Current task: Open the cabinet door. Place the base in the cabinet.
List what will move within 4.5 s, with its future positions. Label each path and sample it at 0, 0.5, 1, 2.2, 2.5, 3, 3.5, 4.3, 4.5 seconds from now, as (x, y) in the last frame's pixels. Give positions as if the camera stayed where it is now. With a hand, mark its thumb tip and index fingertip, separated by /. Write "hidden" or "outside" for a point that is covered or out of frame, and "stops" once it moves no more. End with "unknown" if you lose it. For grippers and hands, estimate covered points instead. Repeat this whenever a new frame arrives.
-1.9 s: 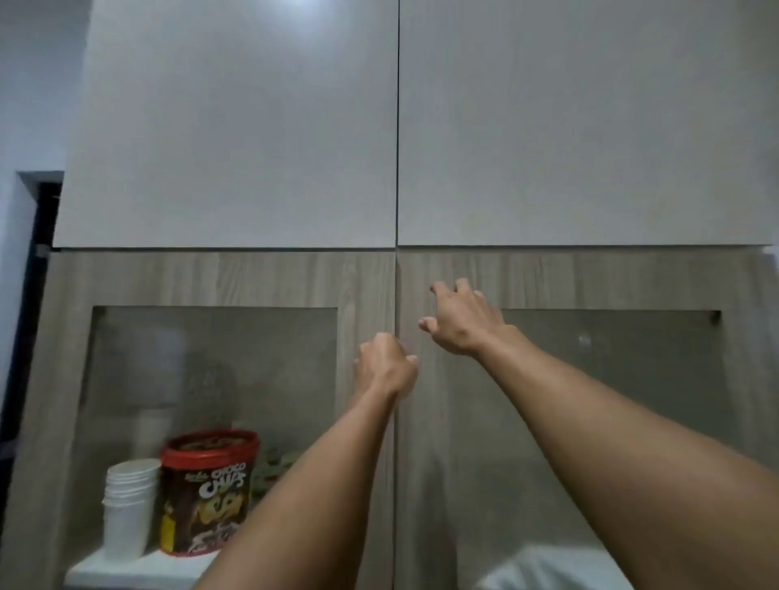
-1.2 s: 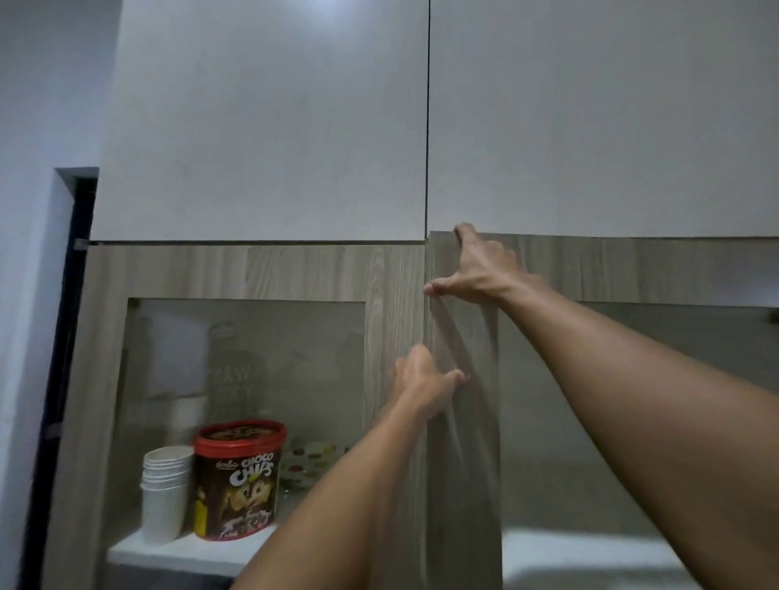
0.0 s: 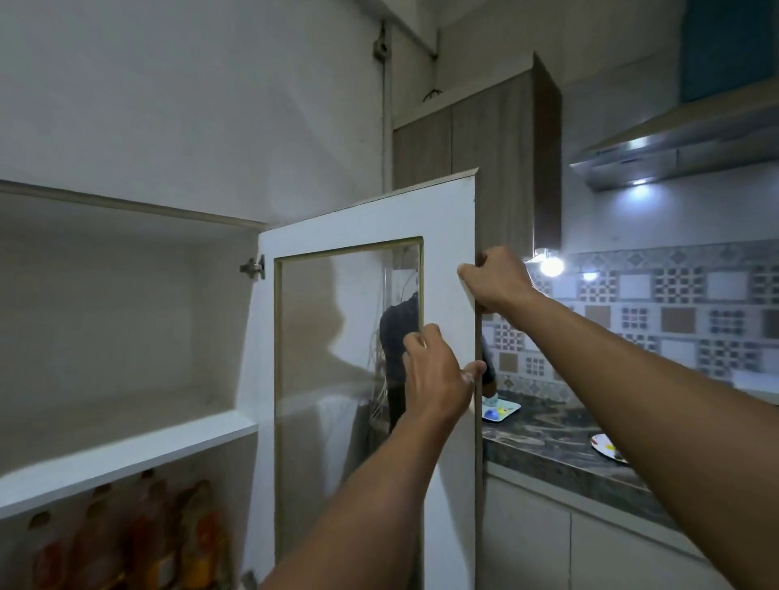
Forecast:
wood-framed glass cabinet door: (363, 414) (367, 397) (277, 417) stops
left hand: (481, 361)/(442, 332) (502, 350)/(479, 321) (361, 336)/(339, 307) unknown
right hand: (464, 267)/(465, 275) (503, 279)/(502, 285) (392, 287)/(397, 269) unknown

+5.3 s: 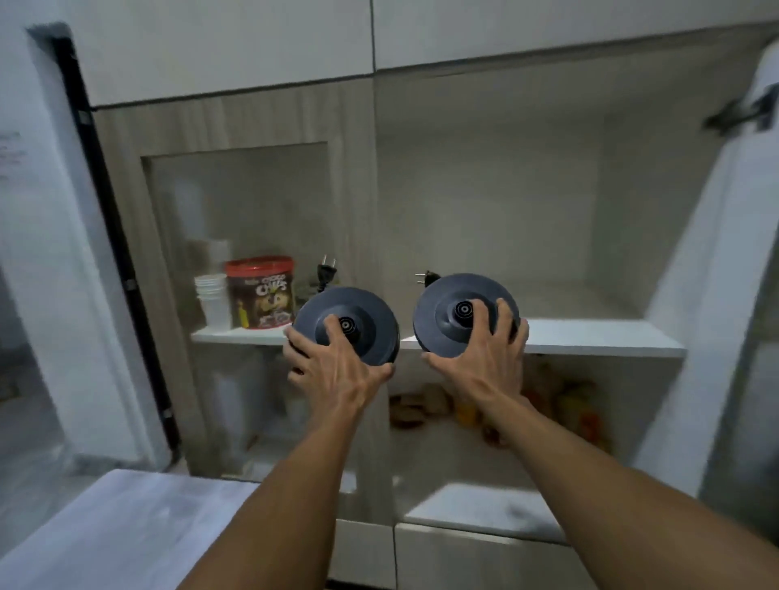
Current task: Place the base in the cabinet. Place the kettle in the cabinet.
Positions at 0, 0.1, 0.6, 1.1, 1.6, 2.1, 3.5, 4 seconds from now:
round black kettle base: (347, 328) (393, 318) (490, 288) (479, 295) (481, 296) (480, 309) stops
round black kettle base: (465, 315) (511, 308) (592, 287) (550, 300) (545, 297) (551, 308) stops
left hand: (392, 362)/(333, 319) (437, 353)/(380, 309) (528, 314)/(480, 282) (505, 313)/(463, 286) (508, 305)/(465, 288) (481, 292)/(450, 267) outside outside
right hand: (424, 351)/(479, 299) (469, 341)/(525, 292) (557, 311)/(602, 273) (522, 307)/(551, 295) (519, 307)/(556, 289) (505, 293)/(526, 269) outside outside

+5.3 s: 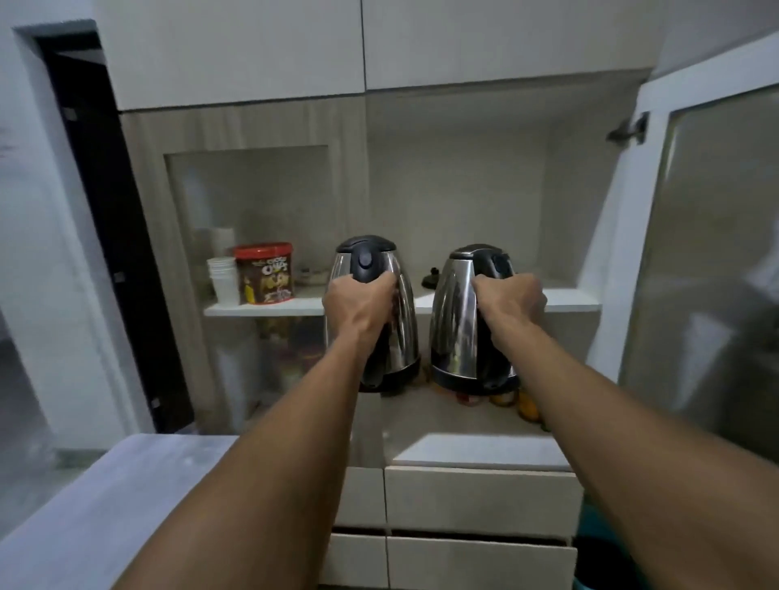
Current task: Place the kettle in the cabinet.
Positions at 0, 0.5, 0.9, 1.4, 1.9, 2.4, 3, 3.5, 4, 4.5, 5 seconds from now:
round black kettle base: (433, 282) (433, 282) (433, 282) (433, 282) (433, 282) (433, 282) (463, 282) (467, 273) (467, 269) (467, 266) (468, 257)
round black kettle base: (507, 280) (507, 280) (507, 280) (507, 280) (507, 280) (507, 280) (498, 283) (498, 273) (497, 269) (503, 265) (519, 254)
steel electric kettle with black handle: (371, 314) (470, 244) (453, 228) (451, 239) (454, 241) (457, 242) (449, 245) (455, 239) (456, 238) (461, 235) (471, 230)
steel electric kettle with black handle: (475, 319) (538, 245) (513, 228) (506, 238) (504, 242) (508, 242) (505, 244) (505, 239) (503, 237) (506, 234) (515, 227)
left hand: (389, 272)/(391, 288) (477, 214)/(477, 229) (459, 205)/(459, 214) (458, 219)/(456, 229) (459, 226)/(458, 234) (462, 233)/(459, 240) (459, 269)/(453, 269) (462, 263)/(456, 260) (461, 260)/(454, 260) (466, 267)/(447, 265) (456, 244)/(435, 225)
right hand: (479, 280)/(492, 284) (544, 220)/(547, 224) (522, 208)/(523, 213) (510, 215)/(517, 222) (504, 225)/(509, 227) (509, 228)/(514, 231) (496, 261)/(510, 269) (501, 254)/(512, 258) (501, 253)/(513, 257) (506, 267)/(525, 262) (477, 243)/(495, 228)

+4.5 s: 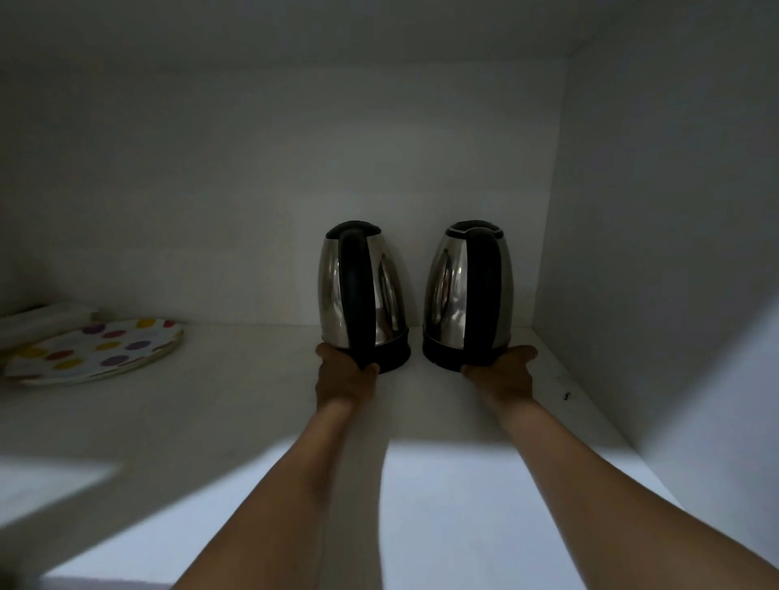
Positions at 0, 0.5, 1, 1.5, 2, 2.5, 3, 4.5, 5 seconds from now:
round black kettle base: (380, 360) (358, 359) stops
lime-yellow plastic pitcher: hidden hidden hidden hidden hidden hidden hidden (304, 531) (272, 348)
clear pitcher with green lid: hidden hidden hidden hidden hidden hidden hidden (6, 494) (170, 356)
left hand: (373, 365)/(336, 354) (221, 414)/(156, 323) unknown
right hand: (466, 367)/(510, 352) (328, 396)/(405, 324) unknown

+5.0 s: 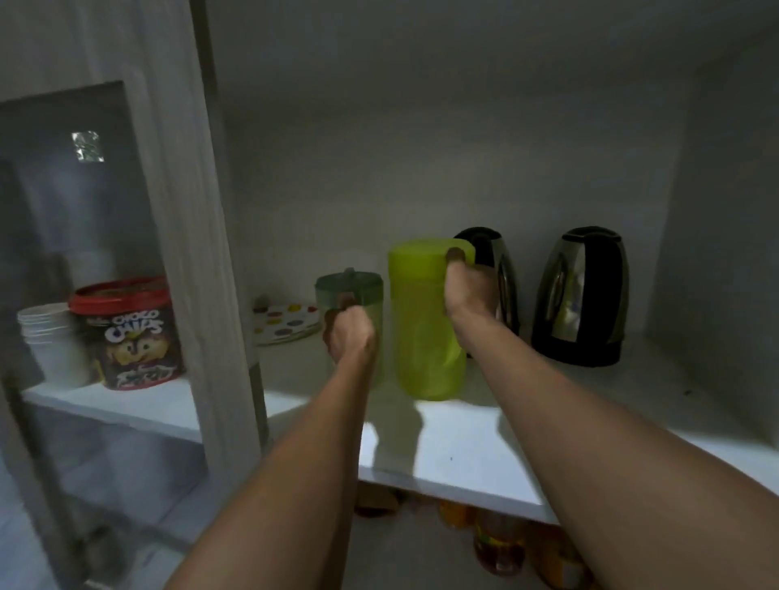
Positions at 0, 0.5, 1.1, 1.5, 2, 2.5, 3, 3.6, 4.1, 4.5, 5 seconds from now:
lime-yellow plastic pitcher: (431, 319) (412, 284) stops
clear pitcher with green lid: (351, 322) (352, 290) (354, 282) (358, 290) stops
left hand: (343, 302)/(357, 318) (345, 266)/(351, 286) (350, 263)/(332, 277) (365, 271)/(350, 274) outside unknown
right hand: (452, 245)/(445, 276) (407, 229)/(418, 254) (419, 246)/(450, 259) (423, 276)/(434, 280) outside/(59, 373) unknown

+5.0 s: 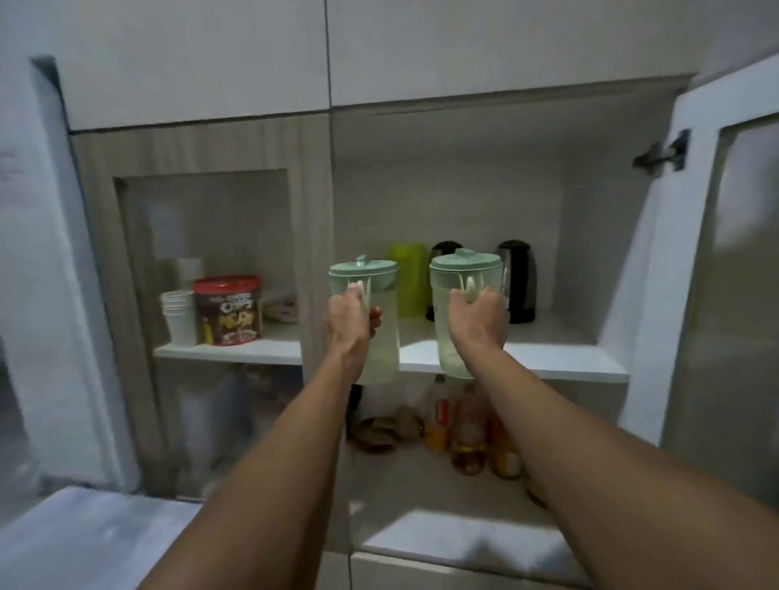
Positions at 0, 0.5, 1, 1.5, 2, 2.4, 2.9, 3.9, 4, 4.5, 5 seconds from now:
clear pitcher with green lid: (364, 319) (491, 313) (492, 292) stops
clear pitcher with green lid: (466, 311) (567, 313) (555, 290) (553, 288) (562, 288) (562, 288) hidden hidden hidden hidden hidden
clear pitcher with green lid: hidden hidden hidden hidden hidden hidden hidden outside outside outside (98, 481)
left hand: (352, 287)/(374, 301) (488, 290)/(498, 301) (498, 273)/(497, 288) (496, 270)/(490, 282) (488, 295)/(466, 278) (371, 307)/(337, 276) outside outside outside outside outside
right hand: (462, 287)/(466, 298) (563, 298)/(568, 306) (547, 284)/(553, 293) (538, 304)/(566, 310) (524, 311)/(543, 297) (392, 329)/(403, 299) outside outside outside outside (82, 395)/(117, 426)

